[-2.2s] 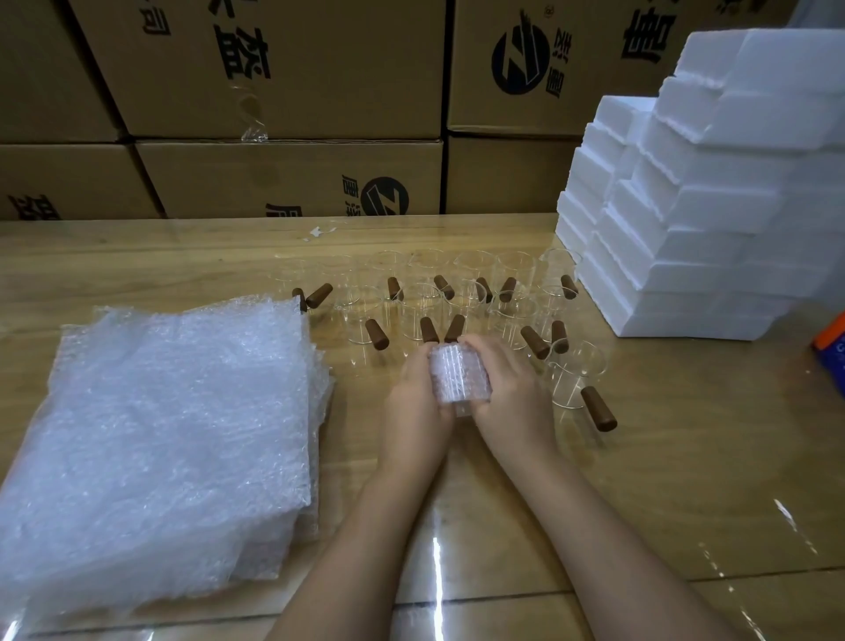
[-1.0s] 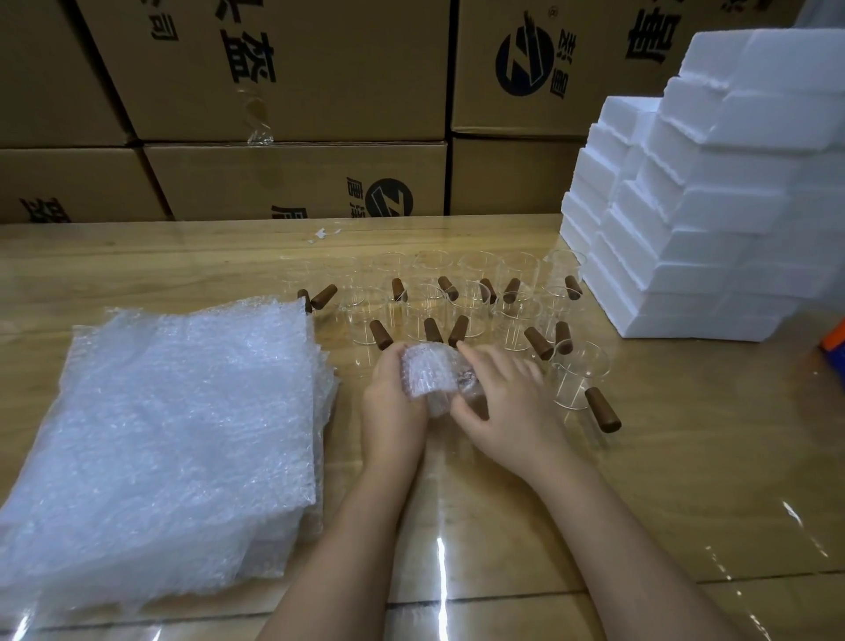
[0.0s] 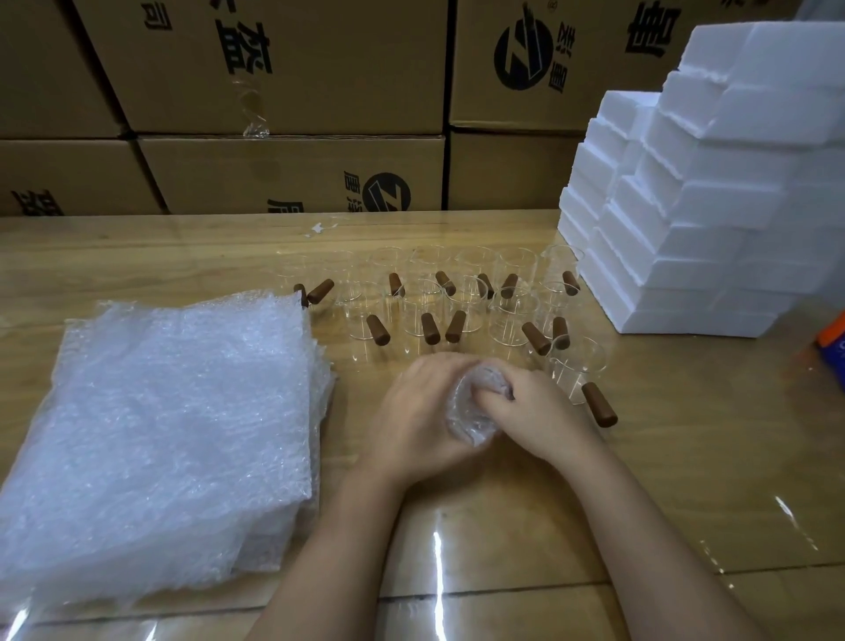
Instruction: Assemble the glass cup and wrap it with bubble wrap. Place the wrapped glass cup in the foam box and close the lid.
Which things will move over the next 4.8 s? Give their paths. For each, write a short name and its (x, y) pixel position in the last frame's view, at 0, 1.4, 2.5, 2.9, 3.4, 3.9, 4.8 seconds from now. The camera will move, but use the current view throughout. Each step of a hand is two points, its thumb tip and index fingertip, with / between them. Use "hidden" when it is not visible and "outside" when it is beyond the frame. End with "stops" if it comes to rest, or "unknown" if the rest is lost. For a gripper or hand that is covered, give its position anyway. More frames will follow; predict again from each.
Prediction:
bubble-wrapped glass cup: (475, 403) (438, 394) (433, 392) (450, 395) (441, 382) (438, 324) (462, 388)
white foam box base: (766, 54) (766, 54) (766, 54) (766, 54) (765, 46) (509, 263) (493, 491)
left hand: (498, 422)/(480, 352) (473, 418)/(449, 357) (462, 414)/(446, 355) (476, 410)/(449, 370) (463, 393)/(437, 360) (479, 341)/(437, 274) (450, 388)/(422, 318)
right hand: (467, 386)/(464, 391) (402, 419)/(433, 422) (410, 409)/(431, 416) (536, 227)/(523, 227) (734, 50)/outside (567, 303)/(572, 296) (495, 348)/(515, 394)

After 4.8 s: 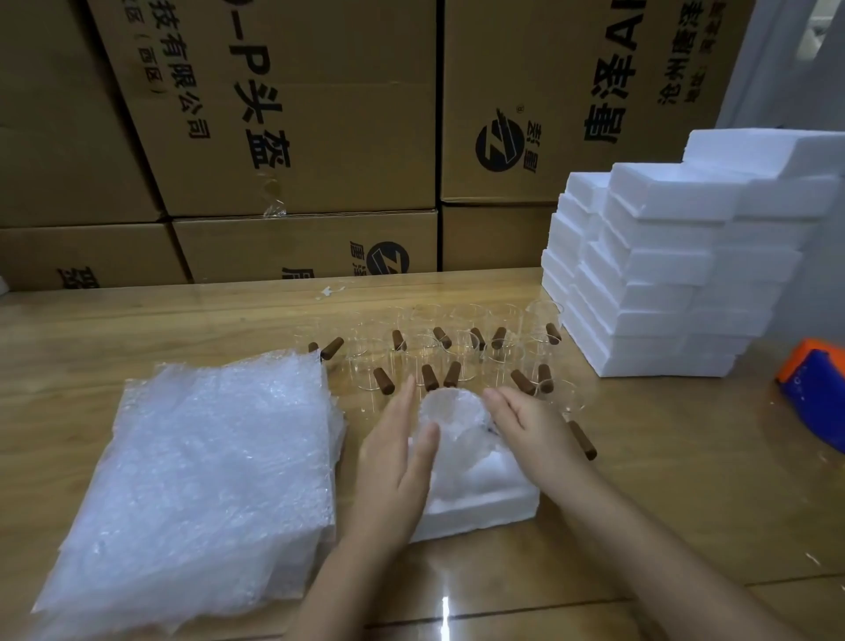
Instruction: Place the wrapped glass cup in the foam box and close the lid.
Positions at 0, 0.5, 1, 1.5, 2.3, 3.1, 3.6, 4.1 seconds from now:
bubble-wrapped glass cup: (457, 426) (417, 462) (416, 475) (422, 464) (430, 446) (430, 446) hidden hidden
white foam box base: (475, 492) (461, 482) stops
white foam box lid: (673, 192) (673, 192) (673, 192) (673, 192) (671, 188) (493, 326) (463, 439) (462, 433)
left hand: (445, 423)/(422, 368) (367, 417)/(395, 405) (348, 425)/(379, 408) (371, 472)/(370, 432) (437, 506)/(418, 429) (373, 436)/(376, 407) (401, 455)/(394, 412) (397, 436)/(394, 414)
right hand: (484, 392)/(503, 430) (435, 424)/(448, 447) (382, 420)/(370, 395) (371, 445)/(362, 419) (683, 202)/(694, 113) (558, 356)/(546, 343) (517, 418)/(516, 401) (506, 407)/(512, 388)

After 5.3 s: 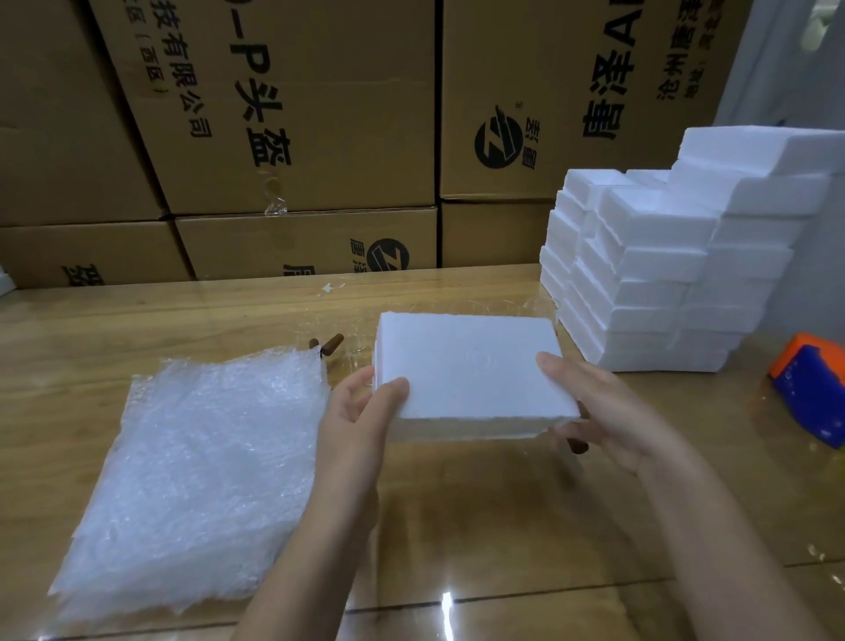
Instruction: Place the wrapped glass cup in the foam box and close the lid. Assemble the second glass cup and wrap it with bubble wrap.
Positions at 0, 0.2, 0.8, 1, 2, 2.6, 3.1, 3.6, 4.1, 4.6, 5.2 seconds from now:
white foam box base: (471, 428) (465, 385) (432, 301) (403, 254) hidden (401, 294) stops
white foam box lid: (471, 370) (467, 333) (435, 280) (403, 235) hidden (399, 267) stops
glass cup with wooden handle: (555, 412) (555, 412) (555, 412) (555, 412) (555, 412) (555, 412) (555, 412) (555, 412) (555, 412) (552, 404) (492, 414)
left hand: (406, 385)/(388, 365) (392, 338)/(392, 338) (398, 327)/(429, 275) (376, 300)/(387, 231) unknown
right hand: (537, 357)/(522, 364) (528, 325)/(507, 330) (484, 267)/(468, 295) (477, 294)/(460, 309) unknown

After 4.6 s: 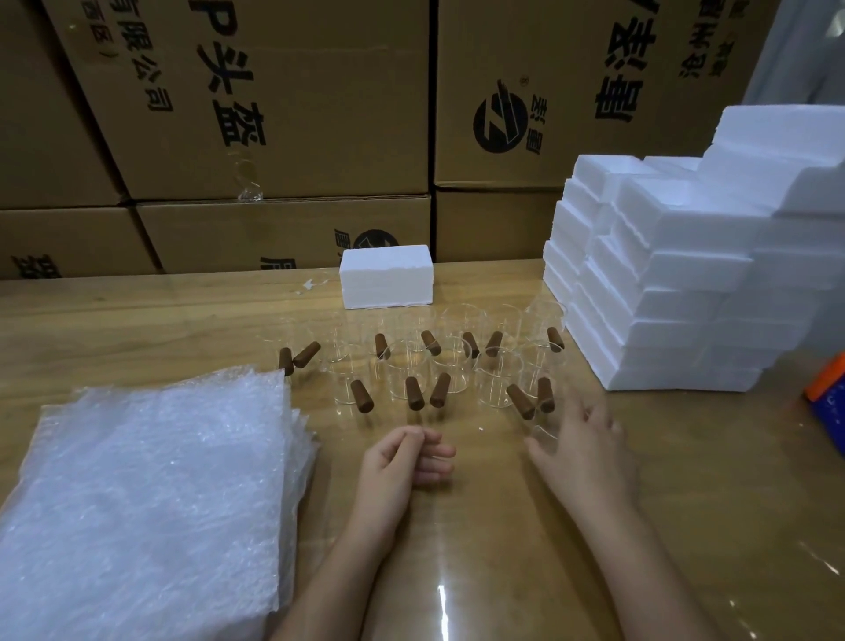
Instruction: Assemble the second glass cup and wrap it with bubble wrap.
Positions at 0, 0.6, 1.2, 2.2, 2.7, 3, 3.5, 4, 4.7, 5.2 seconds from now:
glass cup with wooden handle: (558, 432) (490, 449) (426, 420) (408, 429) (405, 445) (402, 435) (393, 452) (413, 460) (386, 440) (416, 455)
left hand: (418, 432)/(441, 441) (450, 443)/(454, 428) (407, 406)/(421, 406) (407, 419)/(404, 408) (363, 406)/(411, 429) (364, 409)/(418, 429) (360, 412)/(422, 416) (391, 413)/(431, 440) (356, 412)/(417, 412) (389, 413)/(438, 438)
right hand: (526, 432)/(569, 377) (459, 450)/(494, 378) (464, 420)/(464, 411) (428, 453)/(433, 452) (415, 442)/(403, 485) (421, 455)/(419, 399) (410, 471)/(390, 424) (425, 449)/(424, 384) (404, 480)/(392, 425) (421, 450)/(416, 390)

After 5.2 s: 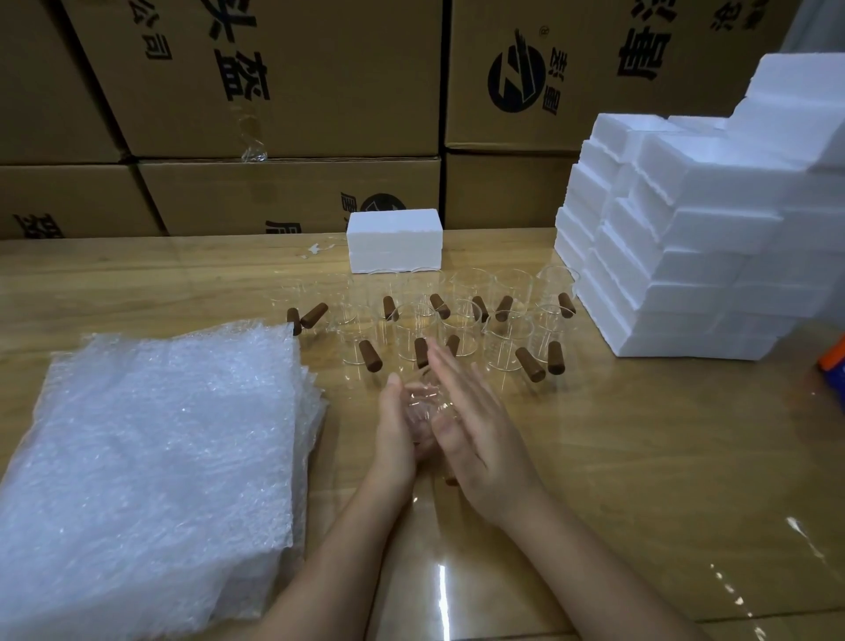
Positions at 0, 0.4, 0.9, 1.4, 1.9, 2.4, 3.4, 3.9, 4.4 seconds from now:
glass cup with wooden handle: (425, 411) (399, 393) (410, 402) (435, 409) (458, 385) (451, 386) (451, 411) (449, 422) (446, 417)
left hand: (398, 370)/(447, 397) (360, 369)/(410, 382) (386, 363)/(446, 379) (405, 369)/(430, 360) (445, 385)/(424, 337) (431, 377)/(440, 351) (443, 392)/(453, 377) (441, 393)/(459, 401) (425, 379)/(464, 400)
right hand: (433, 401)/(427, 345) (429, 412)/(424, 362) (425, 417)/(413, 365) (427, 406)/(441, 366) (460, 380)/(475, 352) (455, 390)/(461, 354) (471, 396)/(451, 382) (446, 417)/(445, 379) (451, 404)/(447, 373)

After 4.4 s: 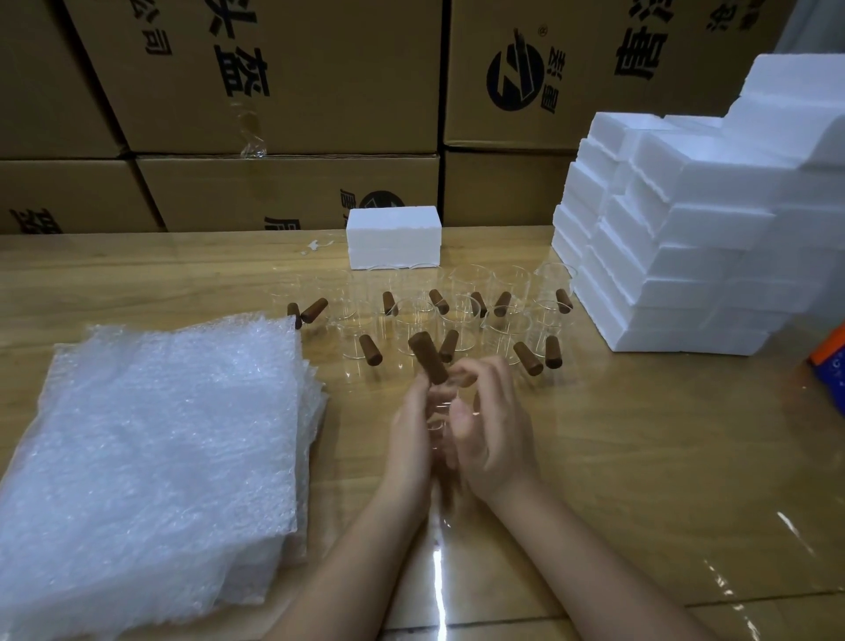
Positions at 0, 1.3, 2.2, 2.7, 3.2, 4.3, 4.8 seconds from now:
glass cup with wooden handle: (446, 408) (465, 434) (480, 416) (494, 428) stops
bubble wrap sheet: (160, 439) (160, 439) (142, 450) (332, 338) (424, 445) (432, 419) (443, 403)
left hand: (425, 372)/(464, 392) (418, 382)/(462, 422) (308, 400)/(265, 399) (336, 468)/(369, 440) (441, 567)/(449, 572) (334, 384)/(342, 354) (501, 491)/(500, 495)
right hand: (451, 395)/(447, 365) (492, 378)/(471, 381) (528, 372)/(524, 410) (514, 315)/(457, 352) (483, 427)/(479, 456) (507, 416)/(529, 399) unknown

